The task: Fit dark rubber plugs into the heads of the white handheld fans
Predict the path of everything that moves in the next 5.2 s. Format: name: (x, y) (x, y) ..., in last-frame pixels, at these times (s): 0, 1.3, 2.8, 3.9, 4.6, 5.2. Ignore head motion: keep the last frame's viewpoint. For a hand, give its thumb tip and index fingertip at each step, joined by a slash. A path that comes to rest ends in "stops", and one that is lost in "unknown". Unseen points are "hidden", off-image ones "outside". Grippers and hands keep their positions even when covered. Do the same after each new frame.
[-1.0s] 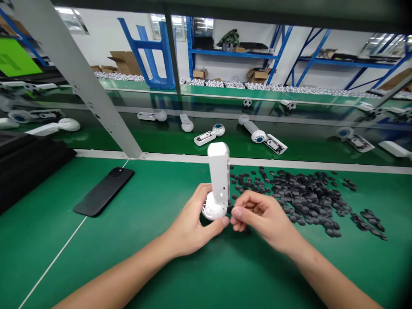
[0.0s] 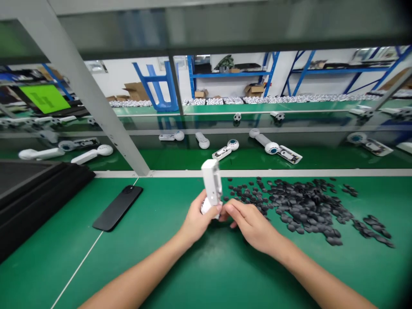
white handheld fan: (212, 189) (256, 164) stops
white handheld fan: (226, 150) (251, 149) (203, 237) (205, 213) (208, 209) (208, 207)
left hand: (220, 205)/(217, 197) (257, 152)/(249, 153) (221, 216)/(213, 202) (214, 223)/(215, 193) (226, 218)/(219, 194) (223, 224)/(217, 191)
right hand: (227, 206)/(224, 217) (247, 218)/(243, 219) (220, 212)/(224, 218) (221, 218)/(225, 223) (227, 210)/(228, 222) (227, 205)/(226, 208)

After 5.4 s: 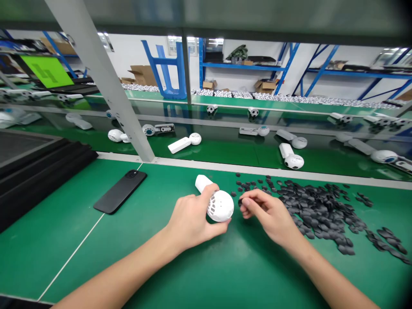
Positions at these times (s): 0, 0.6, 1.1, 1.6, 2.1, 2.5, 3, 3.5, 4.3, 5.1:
white handheld fan: (216, 201) (216, 201) (217, 204) (218, 205) (219, 204) (218, 204) (207, 192) (218, 189) (220, 194) (212, 182)
dark rubber plug: (241, 203) (229, 217) (227, 221) (227, 225) (230, 222) hidden hidden hidden hidden hidden
dark rubber plug: hidden hidden hidden hidden hidden hidden (244, 197) (231, 215) (227, 226) hidden
left hand: (226, 219)/(218, 193) (224, 225)/(222, 196) (237, 235)/(225, 203) (237, 237)/(227, 205) (235, 238)/(226, 203) (231, 226)/(226, 204) (214, 196)/(212, 187) (227, 225)/(232, 202) (238, 235)/(234, 217) (221, 209)/(222, 202)
right hand: (243, 201)/(239, 203) (228, 220)/(233, 224) (226, 225)/(239, 233) (227, 225)/(240, 233) (230, 225)/(233, 232) (251, 197)/(245, 197) (246, 195)/(244, 204) (232, 217)/(236, 225) (225, 227)/(236, 236) (240, 197)/(234, 190)

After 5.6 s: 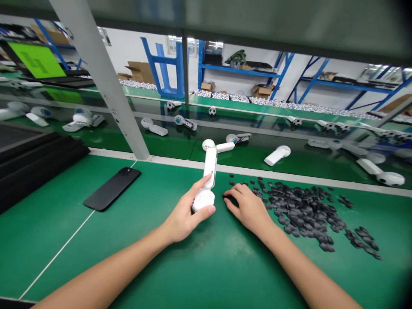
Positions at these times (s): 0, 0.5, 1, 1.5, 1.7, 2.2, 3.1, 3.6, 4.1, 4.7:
white handheld fan: (207, 181) (209, 182) (221, 188) (228, 195) (232, 199) (233, 202) (210, 137) (229, 141) stops
white handheld fan: (153, 126) (153, 126) (153, 126) (153, 126) (153, 126) (153, 126) (153, 126) (153, 126) (255, 120) (205, 217)
dark rubber plug: (225, 197) (227, 201) (223, 207) (221, 216) hidden hidden hidden hidden hidden hidden
left hand: (214, 207)/(211, 177) (215, 208)/(208, 180) (219, 216)/(218, 194) (218, 225)/(221, 200) (219, 227)/(224, 204) (221, 231)/(225, 209) (194, 143)/(191, 141) unknown
right hand: (227, 199)/(225, 196) (224, 200)/(224, 202) (225, 208)/(221, 206) (222, 216)/(221, 216) (221, 221)/(220, 217) (220, 221)/(220, 218) (262, 184)/(254, 185) (263, 185)/(256, 181) (262, 196)/(262, 197) (261, 210)/(265, 213)

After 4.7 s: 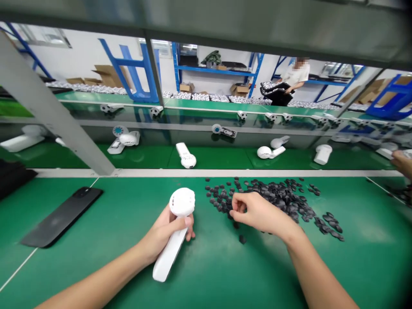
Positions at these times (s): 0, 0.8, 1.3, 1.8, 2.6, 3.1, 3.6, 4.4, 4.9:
white handheld fan: (174, 233) (162, 233) (163, 235) (160, 242) (174, 249) (168, 247) (159, 239) (184, 219) (178, 213)
dark rubber plug: hidden (202, 223) (198, 219) (195, 221) (193, 222) (185, 216) (176, 211) hidden hidden
dark rubber plug: hidden hidden hidden hidden hidden hidden (210, 201) (191, 226) hidden
left hand: (193, 219)/(190, 213) (180, 202)/(181, 189) (183, 205)/(184, 192) (187, 229)/(192, 201) (199, 229)/(189, 198) (194, 218)/(191, 201) (173, 196)/(185, 200) (198, 242)/(187, 201) (191, 221)/(189, 201)
right hand: (235, 214)/(238, 217) (205, 224)/(202, 226) (195, 222)/(191, 221) (197, 219)/(200, 232) (194, 227)/(198, 234) (203, 211)/(199, 218) (211, 200)/(212, 201) (184, 232)/(196, 235) (211, 198)/(202, 206)

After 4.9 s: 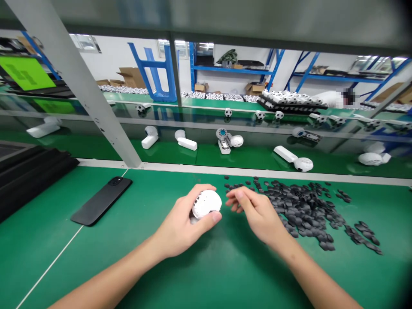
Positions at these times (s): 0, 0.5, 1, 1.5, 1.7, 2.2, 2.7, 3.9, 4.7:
white handheld fan: (206, 204) (199, 197) (202, 205) (204, 207) (204, 207) (204, 206) (191, 194) (205, 196) (200, 191)
dark rubber plug: hidden (229, 196) (219, 216) (216, 222) (216, 224) hidden hidden hidden hidden
dark rubber plug: hidden hidden hidden hidden hidden hidden (242, 201) (218, 226) hidden
left hand: (222, 212)/(217, 194) (211, 211)/(207, 179) (212, 223)/(211, 195) (226, 235)/(213, 200) (227, 236)/(214, 204) (219, 229)/(213, 204) (200, 200)/(199, 190) (225, 243)/(221, 216) (210, 211)/(213, 194)
right hand: (237, 194)/(227, 201) (230, 197)/(226, 196) (222, 217)/(223, 220) (212, 224)/(225, 230) (213, 226)/(229, 233) (219, 223)/(220, 231) (245, 203)/(242, 202) (212, 233)/(226, 235) (228, 197)/(225, 187)

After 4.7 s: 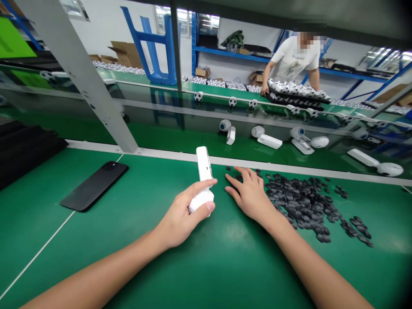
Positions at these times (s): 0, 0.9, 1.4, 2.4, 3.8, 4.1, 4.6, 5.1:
white handheld fan: (204, 180) (206, 182) (223, 198) (209, 116) (237, 132) stops
white handheld fan: (27, 96) (27, 96) (27, 96) (27, 96) hidden (202, 127) (196, 183) (192, 204)
left hand: (213, 201)/(216, 184) (217, 212)/(217, 193) (217, 225)/(223, 206) (198, 134)/(193, 133) unknown
right hand: (229, 187)/(226, 178) (225, 205)/(228, 208) (217, 218)/(221, 222) (264, 178)/(256, 183) (249, 181)/(242, 168) (238, 190)/(230, 183) (217, 202)/(213, 200) (220, 204)/(214, 204)

